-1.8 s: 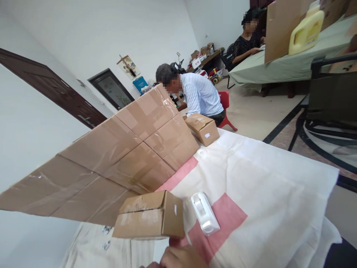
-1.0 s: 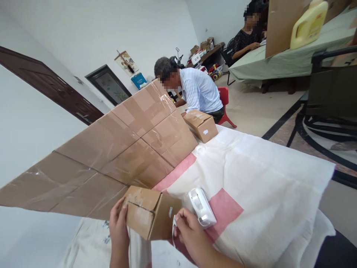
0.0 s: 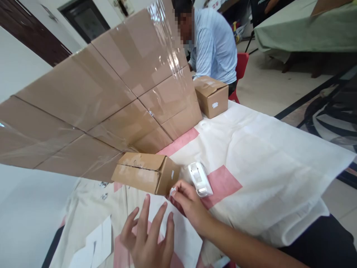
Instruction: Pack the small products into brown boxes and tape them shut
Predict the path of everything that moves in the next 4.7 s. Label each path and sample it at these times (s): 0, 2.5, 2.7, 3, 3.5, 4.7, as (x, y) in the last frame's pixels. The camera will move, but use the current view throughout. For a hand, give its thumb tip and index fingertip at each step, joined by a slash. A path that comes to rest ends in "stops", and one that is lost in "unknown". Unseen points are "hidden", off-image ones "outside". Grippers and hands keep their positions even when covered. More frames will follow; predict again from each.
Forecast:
small brown cardboard box: (146, 173) (146, 173) (146, 173) (146, 173) (146, 173) (149, 184)
white paper sheet: (180, 232) hidden (109, 200) (114, 202) (108, 208) (97, 222)
small white label: (172, 192) (177, 185) (175, 186) (174, 186) (173, 191) (176, 185)
right hand: (170, 189)/(176, 195) (173, 183)/(178, 187) (173, 184)/(178, 190) (172, 185)/(178, 190) (170, 188)/(178, 191) (176, 186)/(180, 189)

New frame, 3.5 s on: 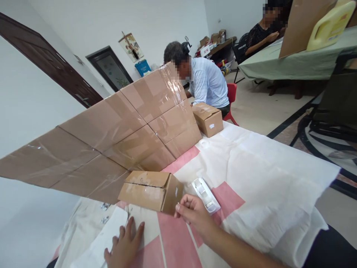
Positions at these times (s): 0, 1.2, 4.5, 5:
small brown cardboard box: (151, 191) (154, 202) hidden hidden
small brown cardboard box: (208, 119) (208, 119) (199, 115) (199, 106)
white paper sheet: (109, 234) (102, 241) stops
left hand: (141, 228)/(136, 222) (122, 198)/(135, 191) unknown
right hand: (175, 204)/(182, 209) (181, 203)/(184, 207) (202, 136)/(203, 129) (164, 172)/(165, 161)

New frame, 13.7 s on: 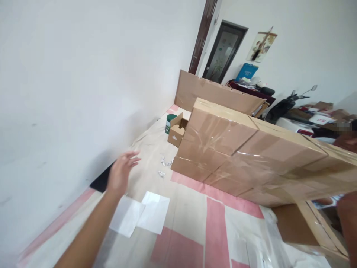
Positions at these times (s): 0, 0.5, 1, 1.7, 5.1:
green lidded jar: (170, 124) (170, 124) (169, 123) (144, 143) outside
long brown box with tabbed flaps: (178, 132) (178, 132) (178, 132) (178, 132) (236, 256)
left hand: (127, 154)/(135, 154) (144, 151)/(145, 152) (145, 152)/(147, 154) (148, 150)/(132, 138) outside/(256, 244)

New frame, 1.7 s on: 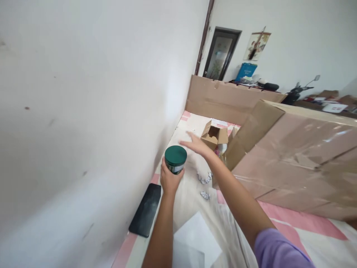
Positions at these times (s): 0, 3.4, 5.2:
green lidded jar: (175, 160) outside outside
long brown box with tabbed flaps: (214, 138) outside outside
left hand: (182, 169)/(163, 157) outside outside

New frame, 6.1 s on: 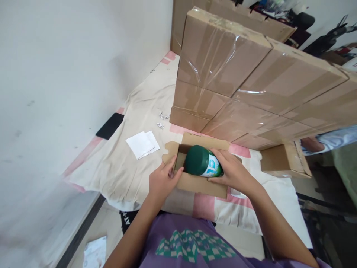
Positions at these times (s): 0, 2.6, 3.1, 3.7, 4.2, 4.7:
green lidded jar: (203, 162) (204, 171) stops
long brown box with tabbed flaps: (201, 170) (195, 168) (194, 170) (188, 172) (198, 173) (198, 173)
right hand: (209, 176)/(208, 150) (225, 178)/(236, 160) (231, 180)/(222, 176) (248, 191)/(245, 194) (245, 191)/(245, 195) (252, 197)/(252, 206)

